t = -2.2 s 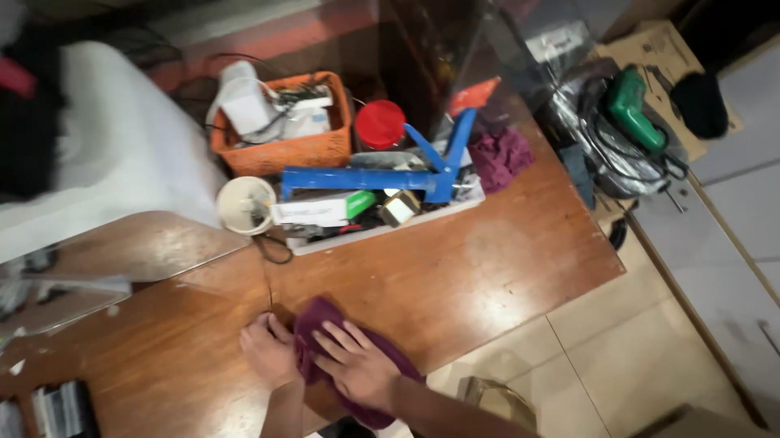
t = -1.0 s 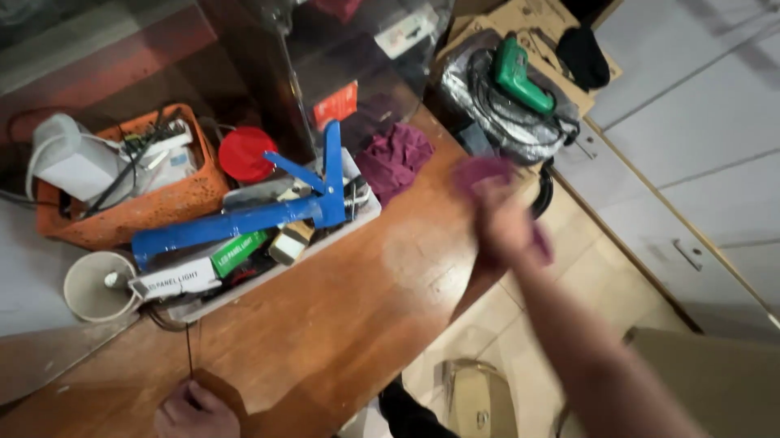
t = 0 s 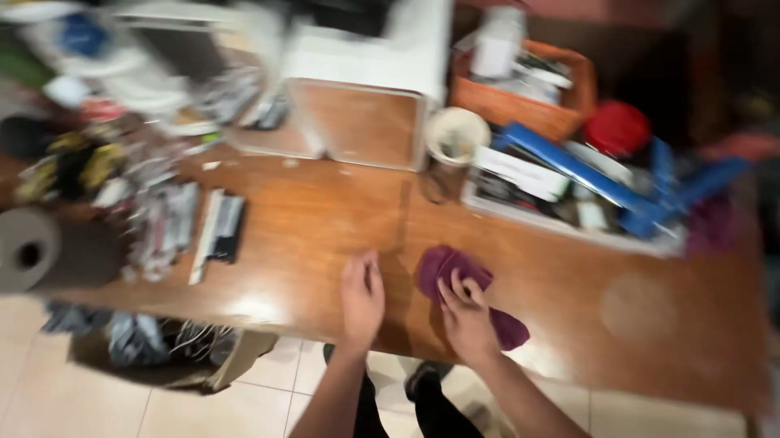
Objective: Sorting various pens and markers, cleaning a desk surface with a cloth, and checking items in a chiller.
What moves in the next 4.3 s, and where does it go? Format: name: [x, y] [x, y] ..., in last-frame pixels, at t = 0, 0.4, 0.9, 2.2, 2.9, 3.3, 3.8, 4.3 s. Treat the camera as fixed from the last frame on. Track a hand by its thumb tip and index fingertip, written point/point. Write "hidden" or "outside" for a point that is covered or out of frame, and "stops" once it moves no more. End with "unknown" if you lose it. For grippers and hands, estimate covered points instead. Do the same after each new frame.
purple cloth: [466, 290] [489, 274] [331, 287] [381, 233] stops
bunch of pens and markers: [195, 227] [195, 227] [195, 227] [209, 219] [230, 214] [249, 206] [245, 213] [230, 219]
left hand: [368, 262]/[369, 253] [251, 340]/[245, 324] [185, 346]/[181, 328] [168, 242]/[157, 231] [203, 223]/[183, 214] [215, 216]/[223, 219] [214, 219]/[234, 224] [181, 228]/[170, 204]
right hand: [456, 301]/[457, 278] [462, 307]/[469, 276] [321, 279]/[316, 263] [273, 230]/[275, 227] [226, 227]/[236, 220] [231, 213]/[239, 218] [216, 212]/[225, 219] [257, 222]/[264, 214]

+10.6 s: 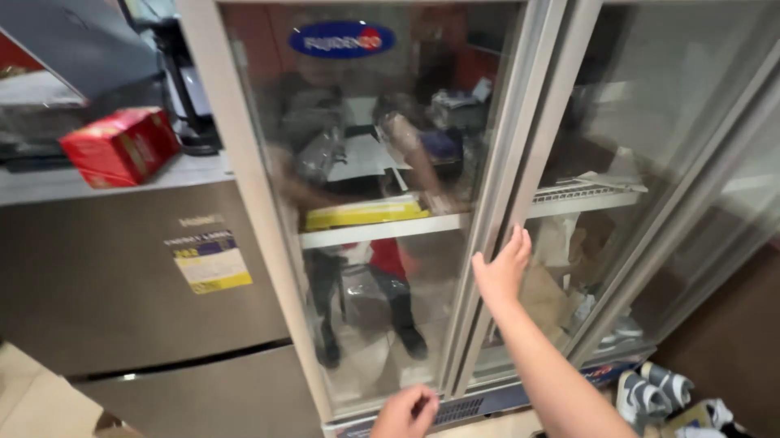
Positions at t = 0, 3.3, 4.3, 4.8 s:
white sheet of paper: hidden [315, 429] outside outside
left hand: [434, 408]/[432, 407] outside outside outside
right hand: [479, 258]/[518, 230] outside outside outside

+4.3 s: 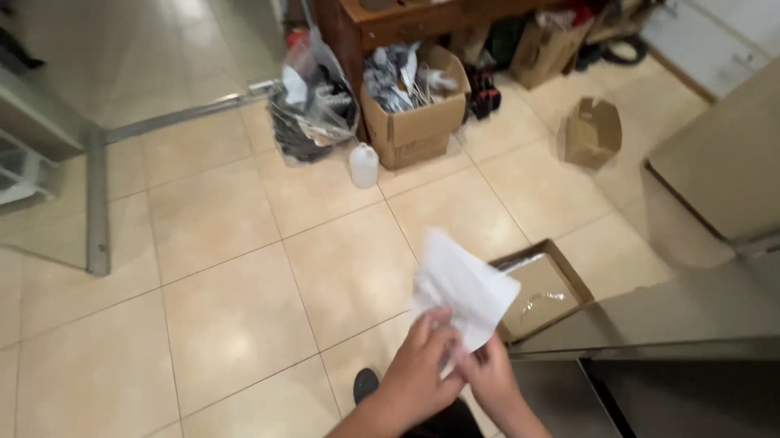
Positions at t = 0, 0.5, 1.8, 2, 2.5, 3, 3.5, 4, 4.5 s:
white sheet of paper: [463, 290] [482, 136] outside outside outside outside outside stops
left hand: [464, 364]/[454, 334] [481, 150]/[466, 131] outside outside outside outside outside outside outside
right hand: [463, 340]/[464, 316] [489, 165]/[474, 164] outside outside outside outside outside outside outside

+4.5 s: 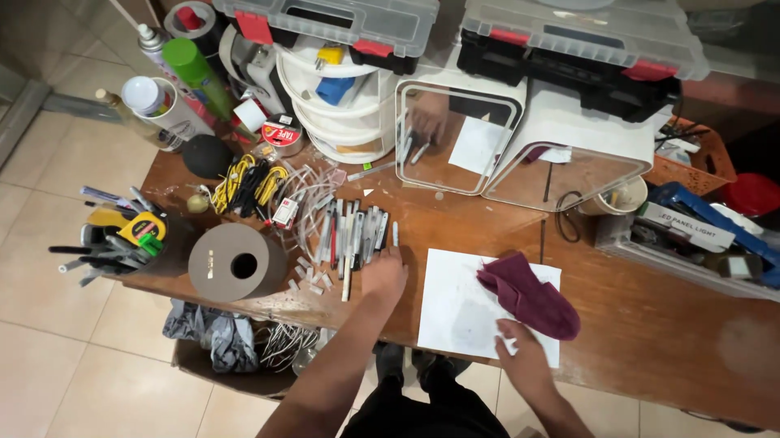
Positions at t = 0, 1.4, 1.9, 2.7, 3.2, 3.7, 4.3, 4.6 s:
grey marker with black cap: [395, 241] [474, 269] [472, 310] [582, 265] [575, 263] stops
grey marker with black cap: hidden hidden hidden hidden hidden hidden [394, 242] [418, 283]
left hand: [403, 266]/[393, 257] [429, 322]/[431, 313] [441, 328]/[437, 324] [484, 335]/[479, 318] [407, 312]/[404, 311] [379, 268]/[367, 263] [382, 267]/[372, 265] [401, 303]/[395, 297]
right hand: [497, 339]/[500, 320] [458, 273]/[456, 272] [459, 314]/[456, 312] [568, 274]/[575, 280] [547, 287]/[560, 278] [413, 325]/[414, 314] [417, 309]/[417, 303] [419, 290]/[416, 285]

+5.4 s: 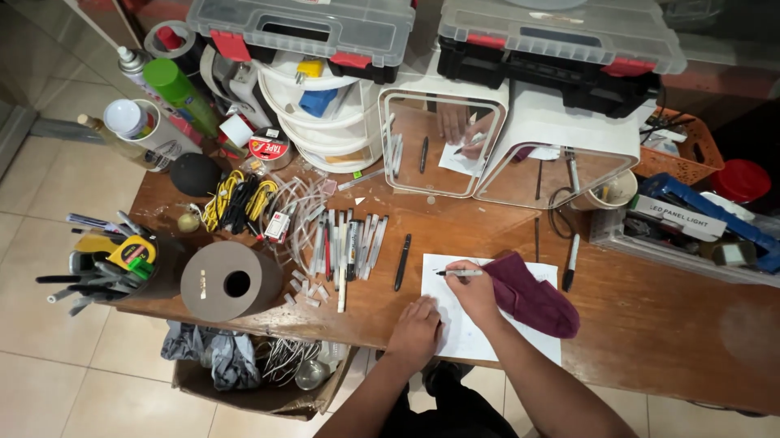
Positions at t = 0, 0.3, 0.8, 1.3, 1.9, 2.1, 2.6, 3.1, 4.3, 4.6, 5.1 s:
grey marker with black cap: [461, 273] [462, 271] [490, 314] [597, 295] [608, 283] stops
black pen: [402, 262] [402, 262] [402, 262] [402, 262] [403, 255] [404, 258] [448, 327] [459, 280] [497, 330] [553, 327] [609, 282]
left hand: [442, 327]/[438, 318] [441, 327]/[436, 319] [464, 327]/[459, 321] [558, 323]/[549, 301] [418, 278]/[404, 267] [406, 276]/[393, 269] [445, 356]/[439, 351] [392, 349]/[392, 350] [483, 345]/[488, 341] [539, 341]/[542, 320] [547, 342]/[544, 331]
right hand: [446, 278]/[447, 273] [453, 274]/[453, 271] [479, 316]/[475, 314] [581, 296]/[570, 295] [587, 298]/[615, 284] [546, 310]/[558, 293] [442, 321]/[440, 331] [447, 290]/[445, 284] [500, 336]/[493, 332] [548, 326]/[539, 323] [605, 295]/[619, 291]

